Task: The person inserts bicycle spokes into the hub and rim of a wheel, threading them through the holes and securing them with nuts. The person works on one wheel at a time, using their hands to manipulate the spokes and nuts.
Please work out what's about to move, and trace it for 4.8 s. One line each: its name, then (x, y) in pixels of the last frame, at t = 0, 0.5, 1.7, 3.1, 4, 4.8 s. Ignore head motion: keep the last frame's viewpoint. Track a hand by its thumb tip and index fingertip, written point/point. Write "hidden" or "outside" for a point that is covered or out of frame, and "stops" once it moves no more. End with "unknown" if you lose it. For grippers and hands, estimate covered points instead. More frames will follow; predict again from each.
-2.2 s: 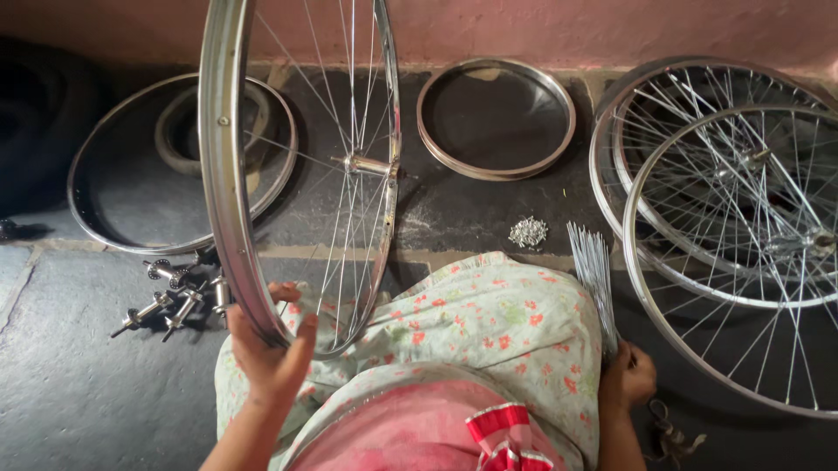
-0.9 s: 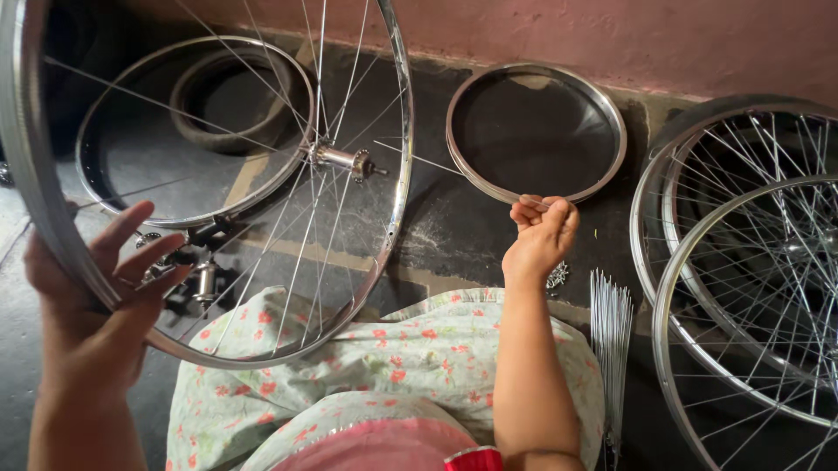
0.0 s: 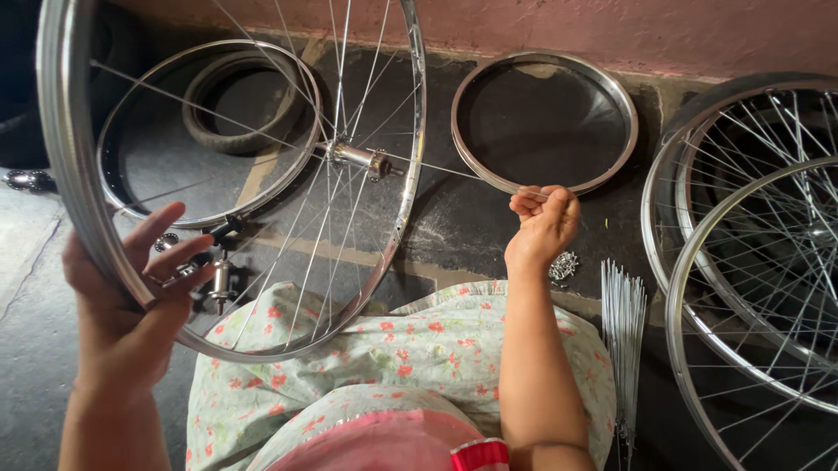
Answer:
partly laced bicycle wheel: (330, 149) (344, 160) (372, 171) (358, 171) (354, 178) (364, 177)
thin steel spoke: (458, 173) (344, 147) (342, 158) (320, 118) hidden hidden
left hand: (181, 296)/(95, 212) (243, 337)/(163, 281) (266, 145)/(275, 144) (248, 8)/(287, 20) (271, 356)/(280, 267) (299, 354)/(283, 289)
right hand: (561, 190)/(545, 190) (455, 196)/(460, 165) (443, 198)/(435, 173) (431, 202)/(421, 175) (401, 230)/(393, 192) (394, 225)/(394, 197)

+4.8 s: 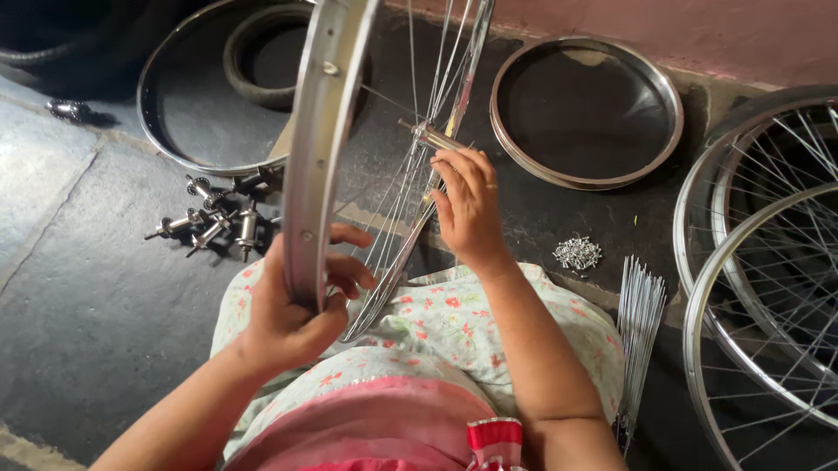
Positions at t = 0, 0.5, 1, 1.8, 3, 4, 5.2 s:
partly laced bicycle wheel: (412, 136) (402, 157) (381, 163) (363, 160) (376, 130) (412, 165) (332, 168)
left hand: (334, 297)/(329, 232) (329, 294)/(332, 236) (320, 286)/(329, 220) (260, 218)/(259, 185) (256, 198)/(270, 171) (420, 276)/(435, 274) (381, 282)/(398, 278)
right hand: (431, 190)/(436, 162) (355, 209)/(346, 200) (362, 236)/(328, 211) (553, 226)/(557, 207) (536, 235)/(539, 231) (375, 376)/(370, 370) (430, 360)/(426, 351)

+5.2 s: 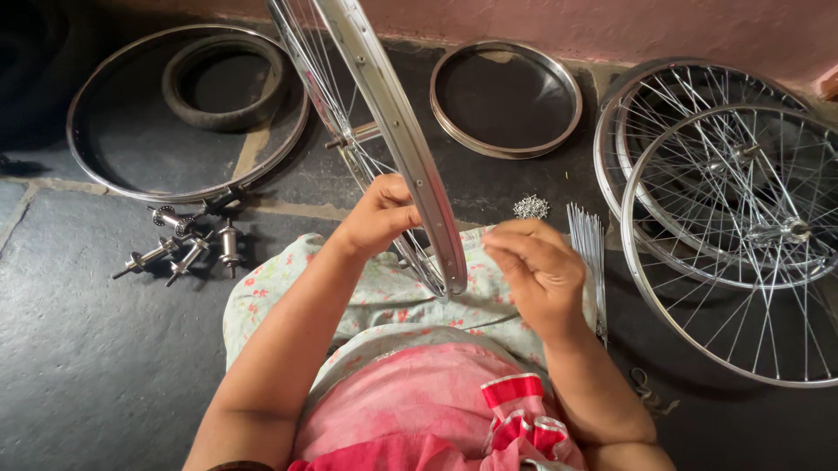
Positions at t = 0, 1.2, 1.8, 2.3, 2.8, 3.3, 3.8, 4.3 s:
small silver spoke nut: (486, 241) (463, 217) (467, 222) (467, 227) (465, 232) (469, 233) (475, 235) hidden
left hand: (426, 215)/(436, 212) (450, 214)/(461, 211) (450, 217)/(462, 213) (451, 224)/(462, 221) (456, 221)/(465, 219) (456, 229)/(466, 219) (460, 233)/(470, 228) (451, 227)/(462, 223)
right hand: (484, 254)/(483, 244) (465, 221)/(470, 215) (470, 223)/(475, 220) (469, 230)/(473, 228) (469, 238)/(469, 233) (472, 245)/(469, 233) (477, 236)/(480, 231) (448, 270)/(484, 228)

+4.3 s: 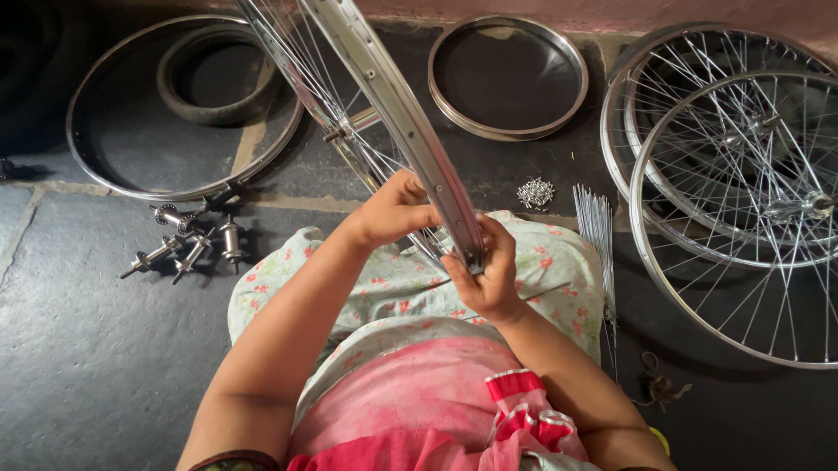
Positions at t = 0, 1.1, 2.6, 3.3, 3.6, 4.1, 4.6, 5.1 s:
partly laced bicycle wheel: (372, 118) (394, 114) (392, 116) (382, 112) (369, 108) (363, 104) (369, 105) (376, 98)
left hand: (446, 218)/(457, 213) (445, 219)/(449, 211) (448, 225)/(457, 217) (445, 241)/(452, 192) (452, 219)/(410, 188) (374, 249)/(363, 212) (345, 245)/(327, 202) (307, 240)/(274, 195)
right hand: (446, 261)/(481, 217) (428, 268)/(456, 218) (454, 233)/(454, 229) (450, 233)/(454, 222) (446, 264)/(455, 238) (548, 237)/(553, 212) (536, 217)/(542, 195) (595, 264)/(608, 259)

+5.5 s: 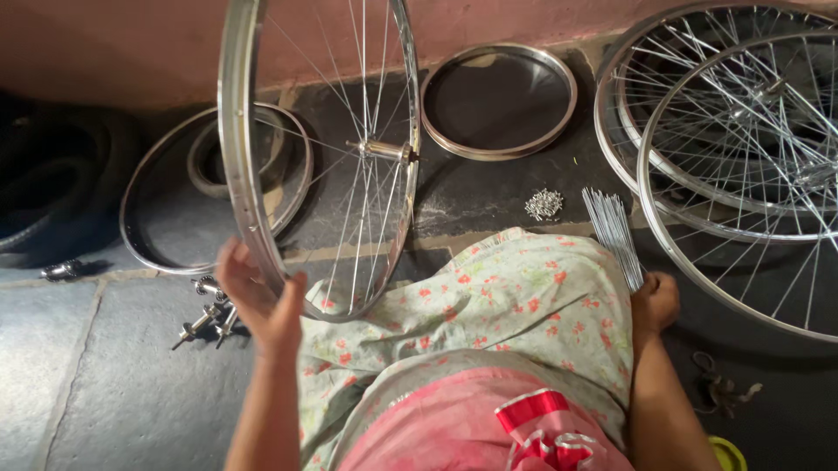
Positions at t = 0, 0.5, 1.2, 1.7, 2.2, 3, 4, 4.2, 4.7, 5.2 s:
partly laced bicycle wheel: (360, 148) (365, 141) (348, 142) (346, 142) (348, 141) (347, 143) (353, 145) (357, 145) (349, 159) (342, 158)
thin steel spoke: hidden (567, 121) (454, 147) (449, 149) (452, 150) (454, 149) (393, 154) (338, 154) (310, 162) (298, 154)
left hand: (303, 271)/(238, 238) (265, 225)/(228, 186) (237, 234)/(180, 189) (235, 234)/(173, 194) (239, 243)/(180, 198) (237, 239)/(180, 204) (264, 262)/(215, 220) (291, 268)/(243, 226) (263, 169)/(276, 175) (246, 138)/(245, 133)
right hand: (651, 263)/(651, 263) (656, 152)/(644, 149) (538, 149)/(527, 148) (526, 147)/(516, 147) (528, 145)/(518, 145) (530, 144)/(520, 145) (472, 156)/(462, 159) (418, 147)/(427, 141) (383, 160)/(401, 129) (379, 165)/(402, 128)

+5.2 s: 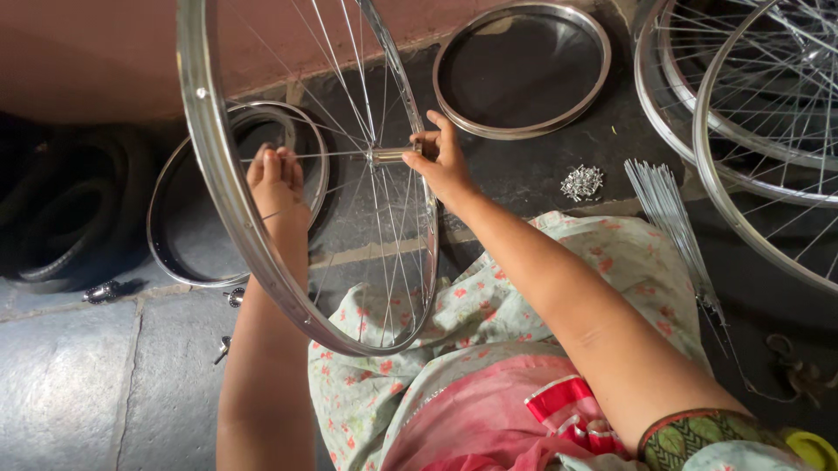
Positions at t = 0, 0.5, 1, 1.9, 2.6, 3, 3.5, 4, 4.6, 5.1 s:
partly laced bicycle wheel: (367, 154) (361, 157) (357, 157) (358, 160) (376, 160) (386, 160) (386, 156) (380, 147) (383, 155) (419, 173)
thin steel spoke: (321, 156) (308, 161) (307, 201) (314, 184) (341, 198) (349, 194) (357, 189) (309, 197) (334, 189) hidden
left hand: (265, 145)/(263, 140) (252, 147)/(250, 146) (259, 57)/(226, 90) (249, 220)/(268, 187) (354, 292)/(322, 240) (358, 298)/(331, 239) (323, 297)/(302, 248) (327, 295)/(303, 242) (356, 289)/(348, 249) (472, 245)/(461, 219)
right hand: (406, 158)/(427, 114) (399, 159)/(409, 128) (395, 162)/(397, 136) (397, 155)/(393, 149) (421, 155)/(416, 151) (428, 161)/(419, 152) (595, 171)/(594, 169) (612, 183)/(612, 184) (547, 207)/(543, 209) (469, 362)/(467, 356)

